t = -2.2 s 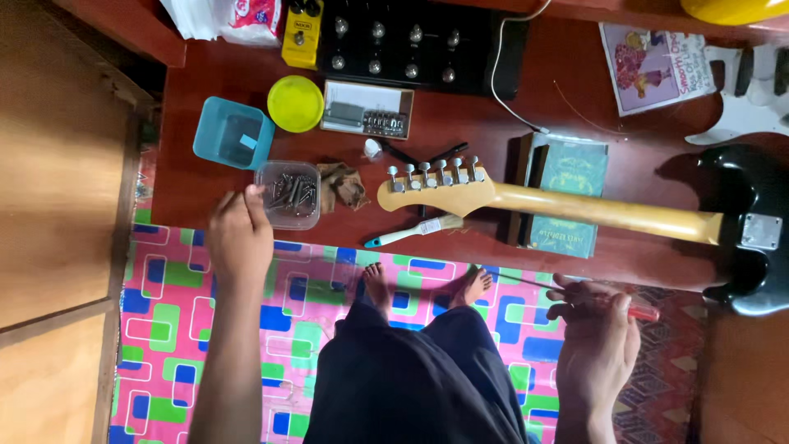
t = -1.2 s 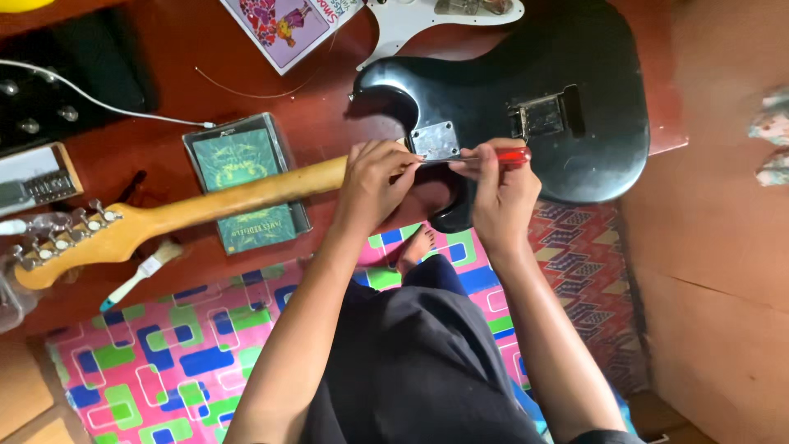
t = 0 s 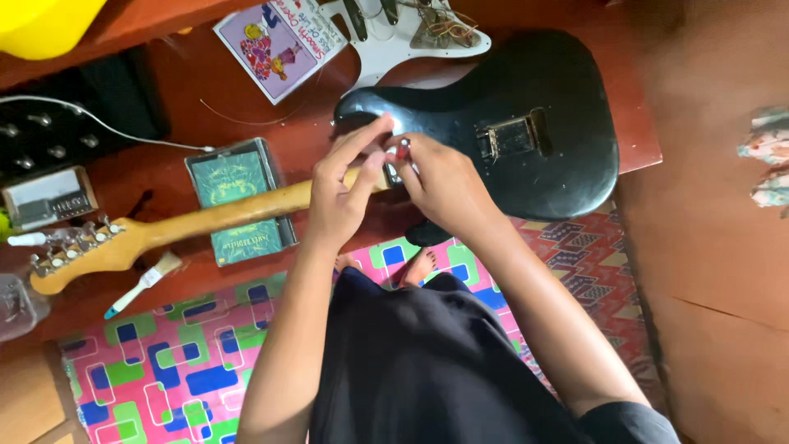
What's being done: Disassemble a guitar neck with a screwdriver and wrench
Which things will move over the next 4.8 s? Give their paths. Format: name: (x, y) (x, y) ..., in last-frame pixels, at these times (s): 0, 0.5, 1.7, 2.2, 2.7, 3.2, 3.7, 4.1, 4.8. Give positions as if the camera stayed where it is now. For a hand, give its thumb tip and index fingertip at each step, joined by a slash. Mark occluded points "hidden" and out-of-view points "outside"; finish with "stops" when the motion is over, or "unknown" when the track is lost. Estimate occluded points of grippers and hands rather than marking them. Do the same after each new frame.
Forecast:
red-handled screwdriver: (402, 152) (390, 153) (394, 150) (389, 152) (388, 155) (383, 153) (389, 149) stops
left hand: (382, 149)/(396, 122) (403, 153)/(403, 137) (398, 155)/(399, 134) (398, 157)/(398, 129) (408, 156)/(386, 132) (406, 149)/(393, 136) (404, 148)/(385, 138) (404, 151)/(391, 143) (407, 148)/(392, 137)
right hand: (400, 155)/(400, 157) (397, 162)/(397, 158) (395, 158)/(401, 144) (390, 158)/(394, 139) (388, 160)/(390, 151) (388, 157)/(395, 151) (389, 161)/(384, 145) (400, 160)/(396, 145) (397, 157)/(391, 143)

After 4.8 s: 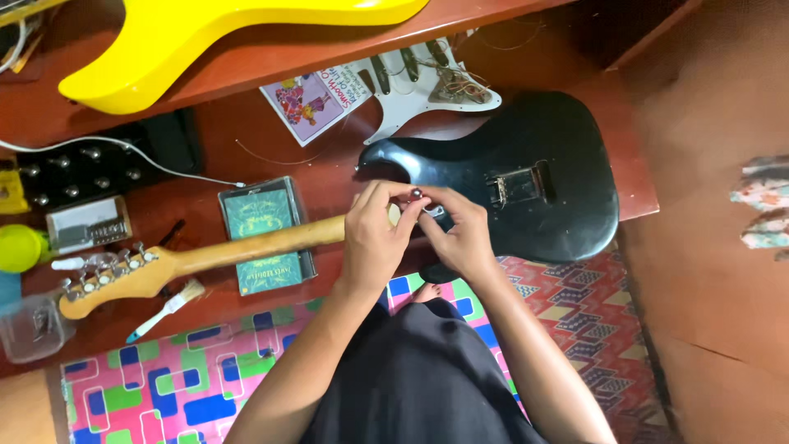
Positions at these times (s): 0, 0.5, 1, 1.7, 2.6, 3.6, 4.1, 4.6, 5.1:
left hand: (430, 200)/(417, 189) (423, 196)/(425, 184) (411, 195)/(416, 180) (425, 197)/(431, 181) (424, 197)/(430, 179) (434, 197)/(414, 192) (430, 201)/(436, 184) (428, 199)/(434, 173) (426, 198)/(420, 181)
right hand: (419, 205)/(415, 193) (421, 210)/(434, 168) (418, 205)/(422, 199) (425, 204)/(434, 195) (421, 202)/(429, 195) (415, 205)/(415, 184) (424, 201)/(427, 199) (421, 202)/(428, 202) (423, 206)/(429, 190)

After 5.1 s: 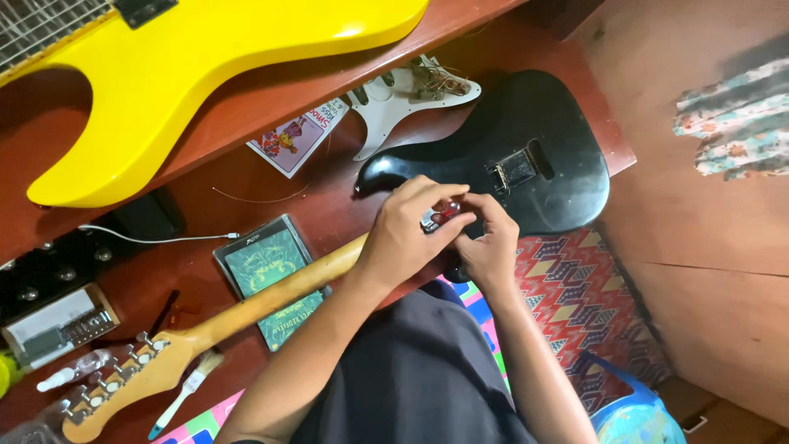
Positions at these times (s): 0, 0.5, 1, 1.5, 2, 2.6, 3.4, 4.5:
left hand: (468, 212)/(458, 197) (458, 214)/(447, 190) (450, 218)/(435, 196) (442, 213)/(437, 200) (447, 215)/(430, 198) (470, 229)/(447, 212) (457, 211)/(450, 200) (453, 205)/(449, 192)
right hand: (449, 217)/(453, 199) (441, 217)/(447, 200) (432, 216)/(439, 206) (433, 216)/(442, 195) (431, 220)/(433, 203) (438, 225)/(431, 203) (440, 220)/(436, 205) (438, 224)/(444, 199)

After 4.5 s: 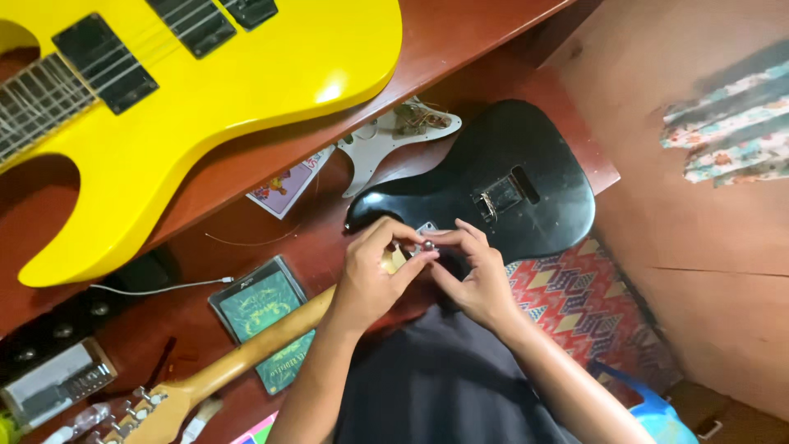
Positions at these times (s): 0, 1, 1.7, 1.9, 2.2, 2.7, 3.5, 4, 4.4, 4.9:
red-handled screwdriver: (427, 247) (431, 236) (434, 229) (440, 223) (446, 237) (440, 227) (440, 231) (455, 224) (463, 235) (501, 195)
left hand: (435, 250)/(430, 239) (448, 241)/(442, 217) (453, 225)/(432, 219) (456, 229)/(451, 211) (468, 230)/(449, 218) (454, 231)/(447, 224) (451, 230)/(446, 220) (406, 249)/(411, 230) (430, 260)/(430, 255) (432, 253)/(435, 248)
right hand: (424, 263)/(428, 240) (424, 244)/(421, 228) (433, 241)/(427, 224) (440, 240)/(434, 224) (438, 244)/(432, 230) (439, 248)/(438, 220) (437, 246)/(436, 216) (451, 229)/(436, 195) (455, 242)/(451, 238) (508, 179)/(502, 180)

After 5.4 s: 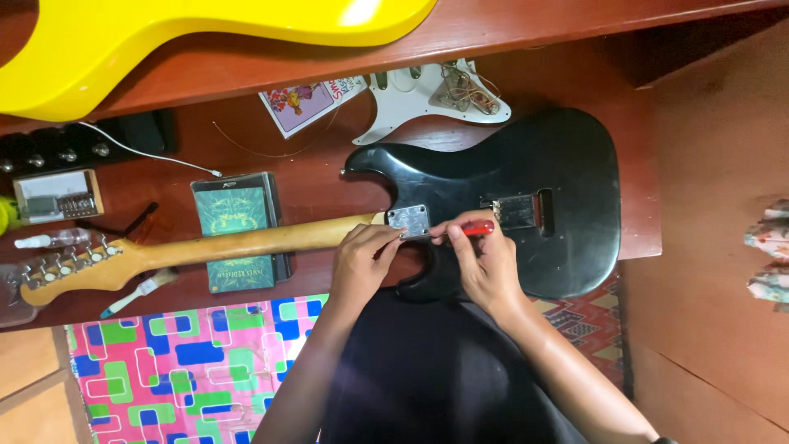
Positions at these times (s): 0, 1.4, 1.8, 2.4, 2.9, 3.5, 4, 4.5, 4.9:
red-handled screwdriver: (459, 231) (444, 239) (442, 238) (424, 228) (424, 230) (441, 223) (492, 188) (197, 325) (140, 341)
long metal neck screw: (402, 236) (398, 236) (398, 236) (394, 235) (391, 236) (381, 239) (296, 293) (97, 309) outside
left hand: (401, 239)/(404, 233) (399, 241)/(400, 235) (400, 240)/(401, 234) (399, 239)/(397, 235) (405, 234)/(397, 236) (397, 233)/(386, 238) (319, 282)/(309, 287) (21, 355)/(23, 345) outside
right hand: (457, 224)/(454, 227) (442, 232)/(441, 233) (437, 234)/(436, 234) (416, 224)/(417, 213) (402, 226)/(418, 212) (440, 222)/(446, 194) (494, 162)/(479, 174) (184, 284)/(181, 292) (129, 313)/(134, 294)

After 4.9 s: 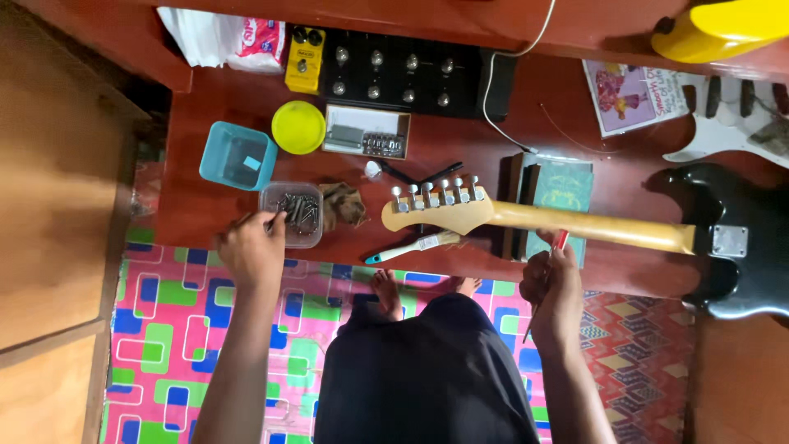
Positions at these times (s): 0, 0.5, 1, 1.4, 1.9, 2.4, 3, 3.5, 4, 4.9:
red-handled screwdriver: (547, 281) (578, 326) (763, 320) (766, 291) (782, 290) outside (761, 266) (523, 238) (557, 234) (616, 229)
metal neck plate with black backing: (729, 241) (729, 241) (729, 241) (729, 241) (729, 241) (743, 237) (726, 286) (486, 239) (392, 114) (390, 119)
left hand: (283, 216)/(274, 220) (354, 240)/(376, 219) (679, 269)/(707, 230) (717, 257)/(718, 220) (737, 259)/(740, 208) (725, 257)/(748, 221) (717, 286)/(708, 277) (467, 241)/(466, 222) (337, 239)/(341, 225) (445, 293)/(446, 290)
right hand: (555, 249)/(539, 233) (574, 297)/(564, 291) (710, 310)/(736, 278) (731, 317)/(731, 296) (750, 314)/(748, 300) (740, 275)/(762, 239) (724, 278)/(718, 267) (511, 250)/(503, 238) (389, 119)/(401, 109) (602, 221)/(588, 213)

